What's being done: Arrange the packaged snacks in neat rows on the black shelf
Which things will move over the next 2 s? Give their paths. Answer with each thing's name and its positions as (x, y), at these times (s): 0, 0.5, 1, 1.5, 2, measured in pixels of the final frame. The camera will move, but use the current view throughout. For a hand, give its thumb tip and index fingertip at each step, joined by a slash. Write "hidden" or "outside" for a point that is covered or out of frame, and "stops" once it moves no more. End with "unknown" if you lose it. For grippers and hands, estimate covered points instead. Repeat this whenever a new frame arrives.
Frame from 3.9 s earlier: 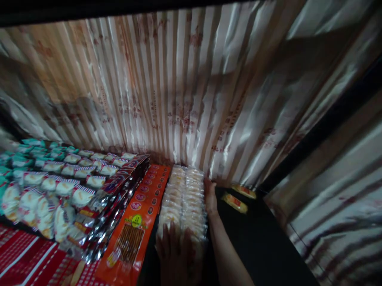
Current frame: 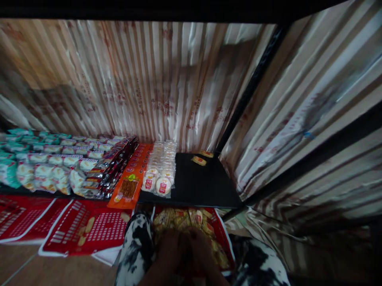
small yellow snack packet: hidden (192, 216) (192, 198) (194, 190) (202, 182)
left hand: (181, 238)/(182, 233) (189, 225)/(191, 222) (189, 203)/(188, 200) (191, 192)/(192, 190) (193, 188)/(198, 189)
right hand: (190, 230)/(186, 228) (193, 214)/(193, 213) (196, 201)/(193, 198) (203, 189)/(204, 182) (205, 180)/(202, 180)

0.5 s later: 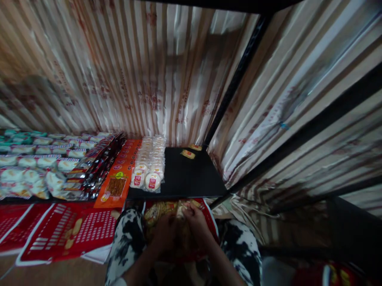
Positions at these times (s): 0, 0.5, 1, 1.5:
small yellow snack packet: (181, 211) (180, 193) (182, 185) (190, 177)
left hand: (178, 219)/(180, 216) (178, 198)/(177, 195) (179, 187)/(180, 185) (181, 183)/(186, 183)
right hand: (182, 208)/(182, 207) (183, 196)/(181, 193) (191, 184)/(192, 177) (192, 175)/(190, 175)

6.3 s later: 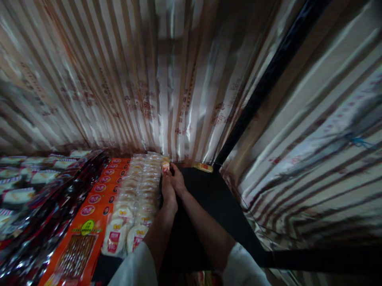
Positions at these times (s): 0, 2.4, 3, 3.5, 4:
small yellow snack packet: (204, 168) (168, 172) (166, 170) (165, 168) (163, 179)
left hand: (167, 176)/(168, 171) (170, 184)/(169, 177) (172, 181)/(168, 174) (170, 179)/(166, 173) unknown
right hand: (168, 171)/(169, 163) (169, 178)/(170, 174) (167, 176)/(168, 169) (167, 173)/(168, 167) (181, 188)/(180, 181)

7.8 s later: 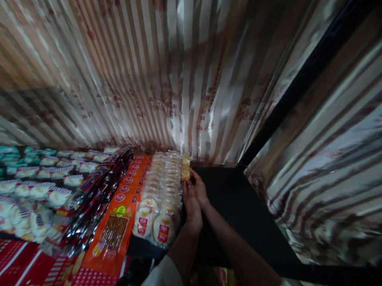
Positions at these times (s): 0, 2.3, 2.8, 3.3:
small yellow snack packet: (186, 172) (186, 186) stops
small yellow snack packet: hidden (209, 277) outside outside
right hand: (186, 179)/(187, 170) outside outside outside/(226, 263)

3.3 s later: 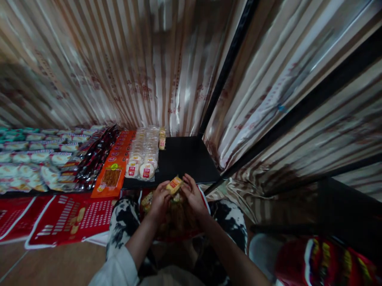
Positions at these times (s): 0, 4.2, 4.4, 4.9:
small yellow snack packet: (174, 186) (163, 147) stops
small yellow snack packet: hidden (170, 189) (171, 179) (169, 157)
left hand: (171, 191)/(169, 182) (168, 185)/(165, 184) (169, 179)/(167, 175) (169, 165)/(168, 159)
right hand: (182, 186)/(183, 175) (174, 192)/(172, 190) (175, 183)/(175, 176) (169, 157)/(170, 156)

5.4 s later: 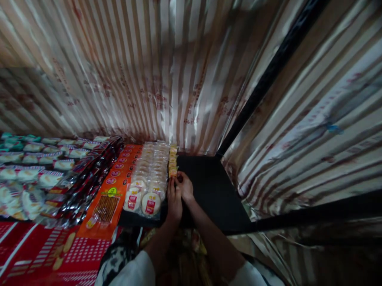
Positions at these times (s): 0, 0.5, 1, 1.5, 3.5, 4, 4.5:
small yellow snack packet: hidden hidden hidden hidden (182, 258) (178, 210) (172, 182)
left hand: (176, 186)/(174, 178) (175, 186)/(173, 178) (175, 187)/(172, 179) (178, 191)/(178, 183) (181, 267)/(180, 256) (177, 225)/(176, 213) (176, 196)/(174, 186)
right hand: (174, 177)/(175, 174) (173, 176)/(174, 170) (179, 167)/(176, 163) (187, 177)/(183, 173) (188, 268)/(183, 252) (180, 216)/(179, 208) (175, 186)/(175, 180)

